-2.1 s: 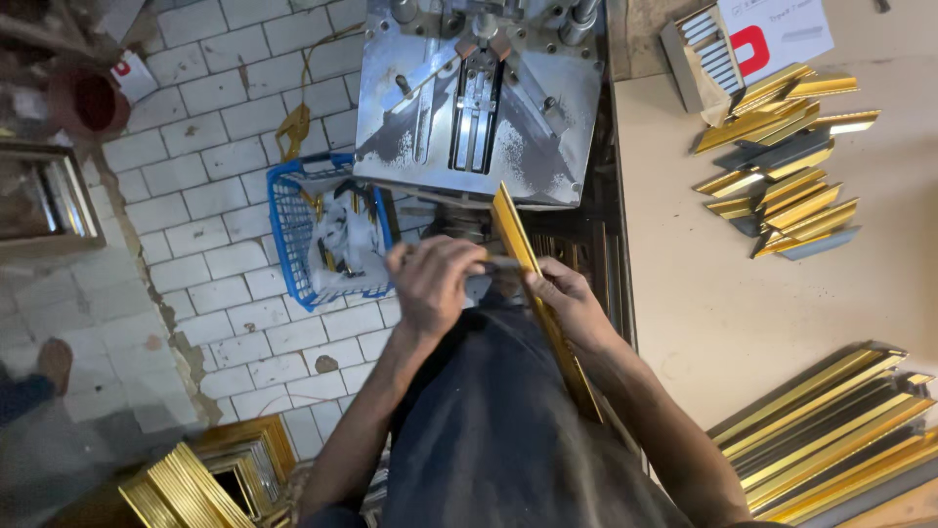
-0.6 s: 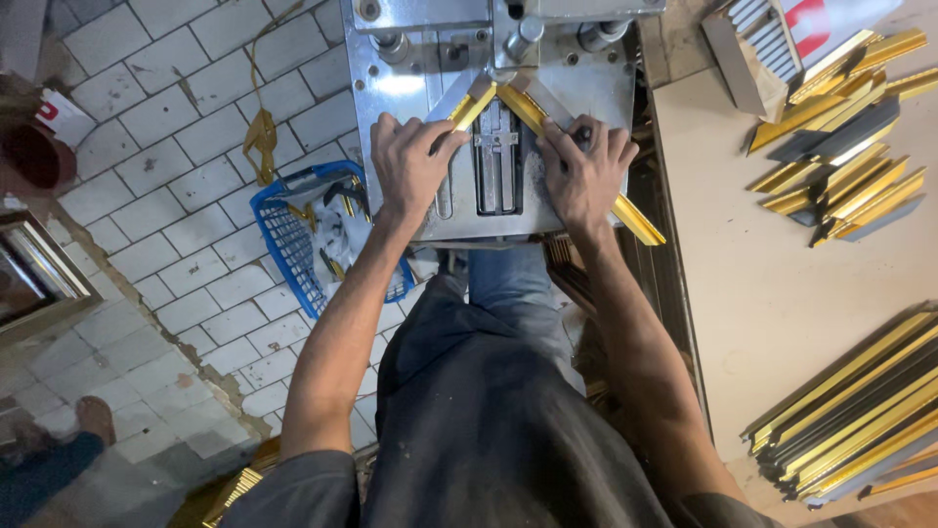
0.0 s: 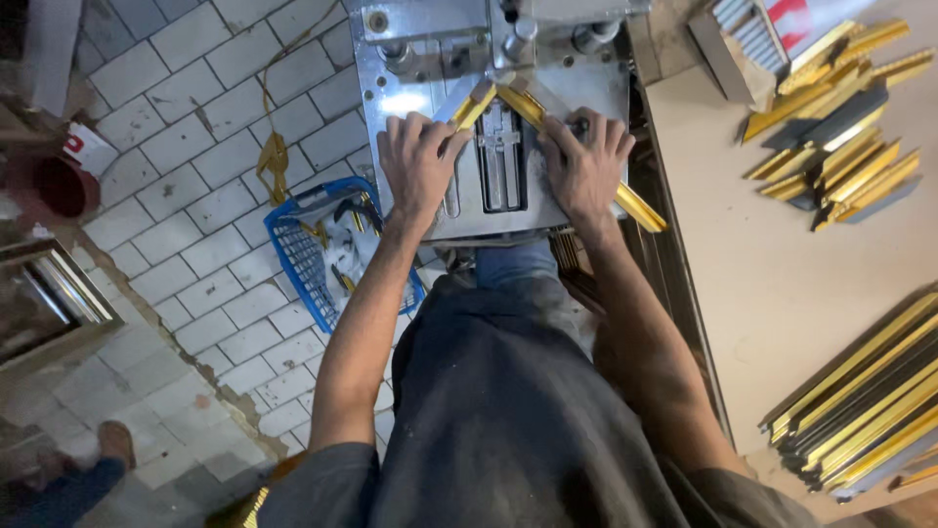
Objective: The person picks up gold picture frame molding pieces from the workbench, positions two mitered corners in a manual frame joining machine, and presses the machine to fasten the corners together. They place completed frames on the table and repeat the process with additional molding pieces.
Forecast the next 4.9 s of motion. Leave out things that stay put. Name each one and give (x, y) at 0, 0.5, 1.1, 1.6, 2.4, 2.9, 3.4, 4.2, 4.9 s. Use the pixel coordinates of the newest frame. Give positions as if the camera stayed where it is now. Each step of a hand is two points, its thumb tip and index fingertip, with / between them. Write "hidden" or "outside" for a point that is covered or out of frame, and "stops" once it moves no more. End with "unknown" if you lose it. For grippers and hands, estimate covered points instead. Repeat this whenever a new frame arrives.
long gold molding piece: (580, 158) (850, 247) (924, 249) (924, 249) (924, 249) (924, 249) (924, 249) (924, 249) (936, 258)
short gold molding piece: (471, 109) (909, 105) outside outside outside outside outside outside (767, 104)
long gold molding piece: hidden hidden hidden hidden (674, 258) (582, 167) (584, 173) (501, 244) (482, 262)
short gold molding piece: hidden hidden (853, 168) (541, 251) (449, 163) (474, 116) (473, 124) (401, 240) (360, 310)
left hand: (467, 142)/(451, 141) (416, 178)/(400, 155) (412, 178)/(391, 159) (553, 256)/(551, 240) (444, 195)/(436, 179) (466, 147)/(458, 125) (468, 156)/(455, 141) (506, 255)/(515, 227) (493, 241)/(482, 232)
right hand: (541, 135)/(548, 111) (784, 317)/(810, 302) (851, 174)/(853, 184) (686, 297)/(718, 282) (667, 272)/(655, 236) (539, 148)/(540, 121) (538, 151)/(543, 134) (558, 287)/(578, 261) (927, 255)/(909, 253)

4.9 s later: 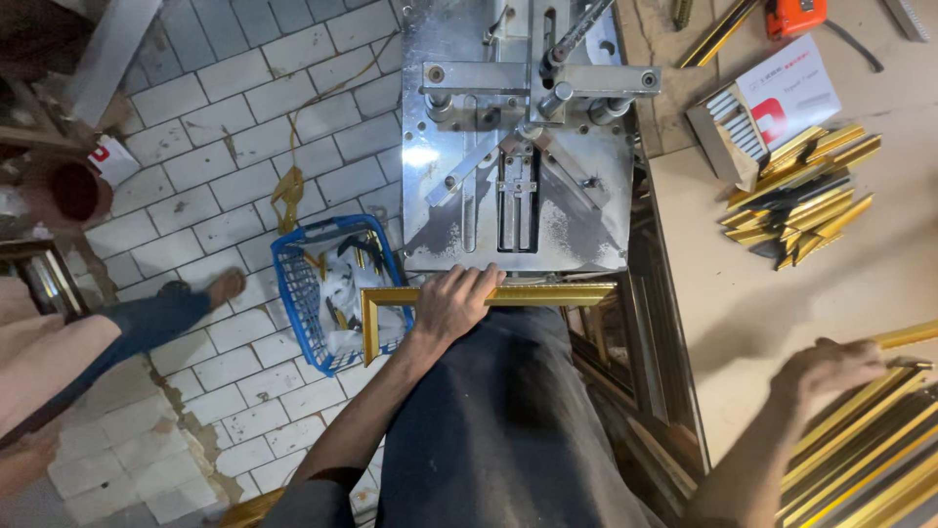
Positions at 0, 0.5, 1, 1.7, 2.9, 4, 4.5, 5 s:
long gold molding piece: (901, 337) (558, 249) (494, 287) (488, 259) (491, 256) (275, 288) (445, 228) (446, 221)
short gold molding piece: (750, 188) (637, 162) (544, 180) (534, 175) (531, 185) (237, 371) (377, 343) (374, 326)
long gold molding piece: (491, 295) (458, 311) (432, 232) (440, 220) (433, 231) (370, 319) (483, 277) (480, 270)
short gold molding piece: (369, 327) (332, 328) (362, 323) (369, 307) (372, 315) (385, 210) (529, 184) (536, 174)
left hand: (503, 276)/(494, 267) (472, 298)/(466, 290) (456, 247)/(456, 213) (484, 197)/(479, 171) (486, 192)/(480, 173) (334, 187)/(336, 182) (468, 223)/(463, 201) (481, 201)/(477, 179)
right hand: (893, 332)/(877, 331) (598, 267)/(626, 236) (533, 260)/(554, 210) (542, 205)/(546, 173) (546, 211)/(557, 178) (559, 209)/(566, 182) (539, 215)/(553, 187) (538, 217)/(557, 188)

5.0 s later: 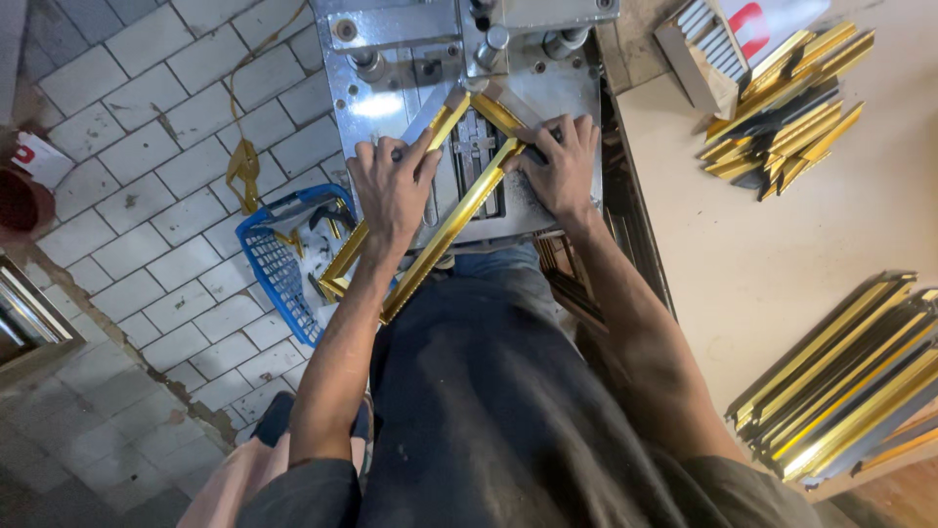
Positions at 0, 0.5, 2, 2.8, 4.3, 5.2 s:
long gold molding piece: (399, 188) (394, 196) (937, 197) stops
long gold molding piece: (448, 232) (451, 236) outside stops
short gold molding piece: (497, 116) (495, 129) (912, 261) stops
long gold molding piece: hidden hidden hidden (846, 386) (557, 167) (562, 172)
short gold molding piece: hidden hidden (398, 199) (395, 239) (450, 118) (444, 122)
left hand: (438, 156)/(429, 133) (435, 155)/(429, 134) (414, 196)/(398, 172) (397, 203)/(394, 212) (440, 148)/(433, 128) (441, 147)/(428, 132)
right hand: (502, 166)/(519, 132) (505, 166)/(521, 124) (801, 139)/(814, 144) (849, 352)/(897, 378) (521, 154)/(519, 127) (511, 146)/(518, 133)

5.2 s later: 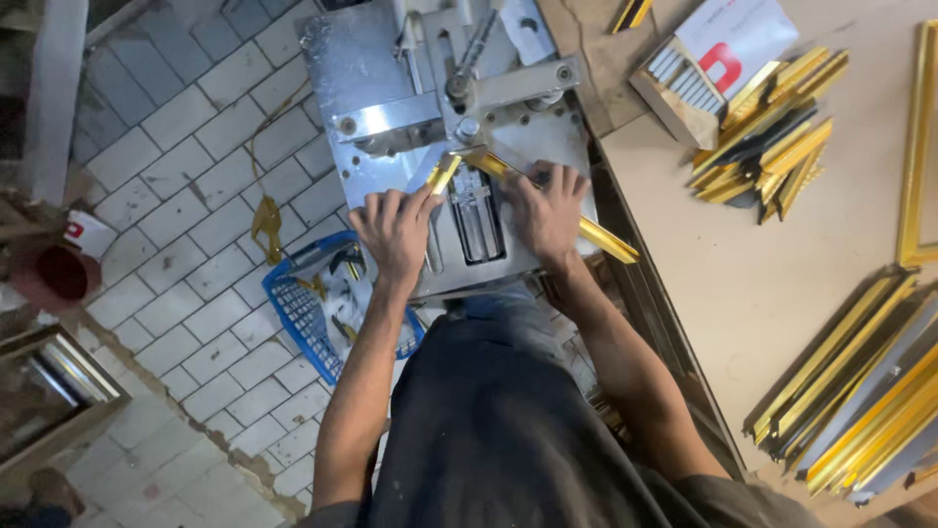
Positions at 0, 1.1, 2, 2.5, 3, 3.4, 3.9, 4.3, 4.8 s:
long gold molding piece: (557, 208) (825, 205) (825, 205) (825, 205) (825, 205) (825, 205) (825, 205) (825, 205) (856, 176)
long gold molding piece: hidden hidden (906, 345) (599, 250) (550, 202) (549, 206) (551, 194) (476, 300) (459, 287)
short gold molding piece: hidden (386, 222) (444, 275) (453, 201) (445, 168) (444, 174) (445, 161) (381, 318) (361, 347)
left hand: (441, 196)/(427, 185) (399, 225)/(380, 206) (445, 288)/(439, 267) (430, 236)/(437, 212) (447, 192)/(427, 177) (448, 198)/(432, 192) (445, 189)/(429, 182) (489, 290)/(483, 268) (455, 277)/(449, 271)
right hand: (506, 188)/(511, 176) (761, 208)/(783, 204) (872, 365)/(880, 374) (583, 262)/(582, 238) (508, 182)/(507, 158) (508, 185)/(507, 168) (509, 184)/(511, 155) (540, 323)/(547, 292) (801, 232)/(814, 235)

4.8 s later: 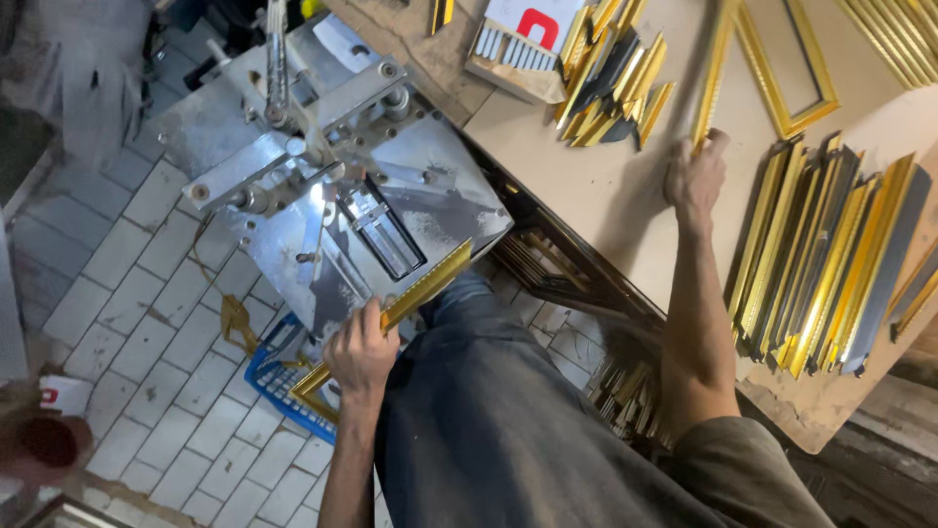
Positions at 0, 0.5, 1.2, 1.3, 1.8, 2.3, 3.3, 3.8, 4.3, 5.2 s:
long gold molding piece: (712, 76) (483, 215) (407, 313) (407, 300) (395, 293) (391, 283) (176, 463) (357, 298) (328, 277) (323, 276)
short gold molding piece: hidden (546, 95) (399, 196) (394, 182) (388, 184) (388, 184) (384, 333) (382, 409) (335, 391) (332, 390)
long gold molding piece: (393, 311) (426, 317) (328, 299) (331, 280) (339, 281) (339, 285) (264, 429) (430, 303) (399, 282) (388, 294)
short gold molding piece: (315, 403) (299, 391) (304, 418) (308, 396) (317, 392) (315, 390) (143, 403) (395, 202) (376, 181) (382, 179)
left hand: (386, 303)/(378, 300) (413, 305)/(397, 316) (347, 288)/(327, 271) (345, 265)/(329, 253) (356, 238)/(339, 228) (351, 230)/(335, 222) (74, 433)/(121, 415) (373, 273)/(351, 258) (351, 234)/(330, 221) (351, 269)/(298, 246)
right hand: (690, 143)/(705, 141) (475, 258)/(460, 236) (434, 247)/(418, 214) (427, 224)/(412, 205) (418, 218)/(417, 182) (412, 210)/(410, 171) (417, 215)/(411, 170) (413, 218)/(412, 189) (411, 214)/(400, 180) (423, 229)/(404, 203)

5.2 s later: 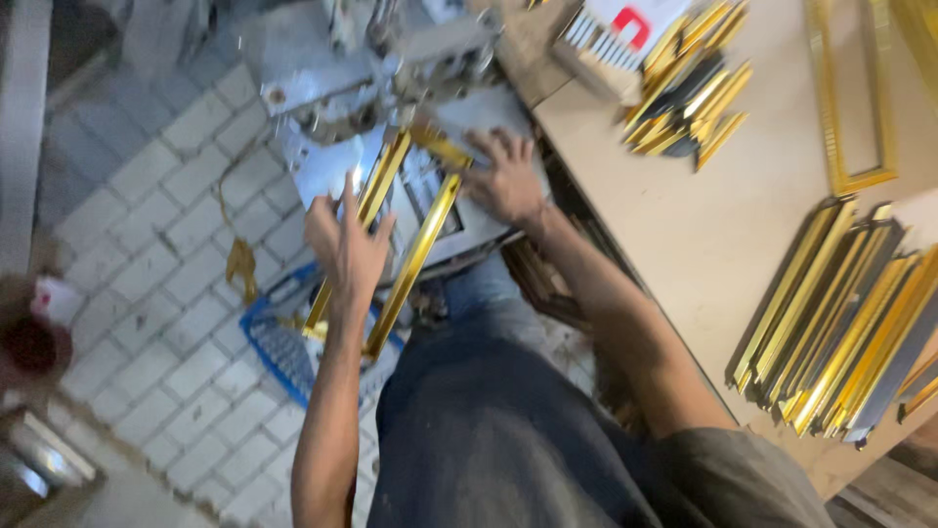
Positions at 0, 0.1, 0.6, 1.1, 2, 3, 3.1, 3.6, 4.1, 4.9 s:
long gold molding piece: (359, 227) (374, 234) (780, 68) (796, 117) stops
short gold molding piece: (340, 342) (333, 347) hidden hidden hidden hidden hidden hidden (810, 17) hidden
long gold molding piece: (413, 264) (400, 302) (858, 109) (861, 139) (861, 139) (861, 139) (861, 139) (861, 139) (861, 139) hidden
short gold molding piece: (441, 147) (458, 198) (802, 187) (829, 183) stops
long gold molding piece: hidden hidden hidden hidden hidden hidden hidden (853, 319) (543, 227) (500, 180)
short gold molding piece: hidden hidden hidden (367, 256) (415, 256) (397, 275) (393, 276) (355, 249) (399, 199) (393, 159)
left hand: (386, 228)/(344, 192) (358, 269)/(315, 266) (353, 225)/(318, 210) (387, 253)/(365, 233) (423, 267)/(408, 240) (407, 284)/(389, 264) (404, 282)/(385, 264) (370, 247)/(351, 236) (395, 236)/(390, 220) (398, 183)/(382, 174)
right hand: (464, 207)/(453, 177) (469, 252)/(457, 220) (759, 152)/(780, 144) (706, 169)/(741, 155) (790, 255)/(826, 258) (841, 306)/(860, 308) (860, 329)/(907, 343) (829, 338)/(838, 337) (538, 243)/(525, 214) (456, 169)/(457, 155)

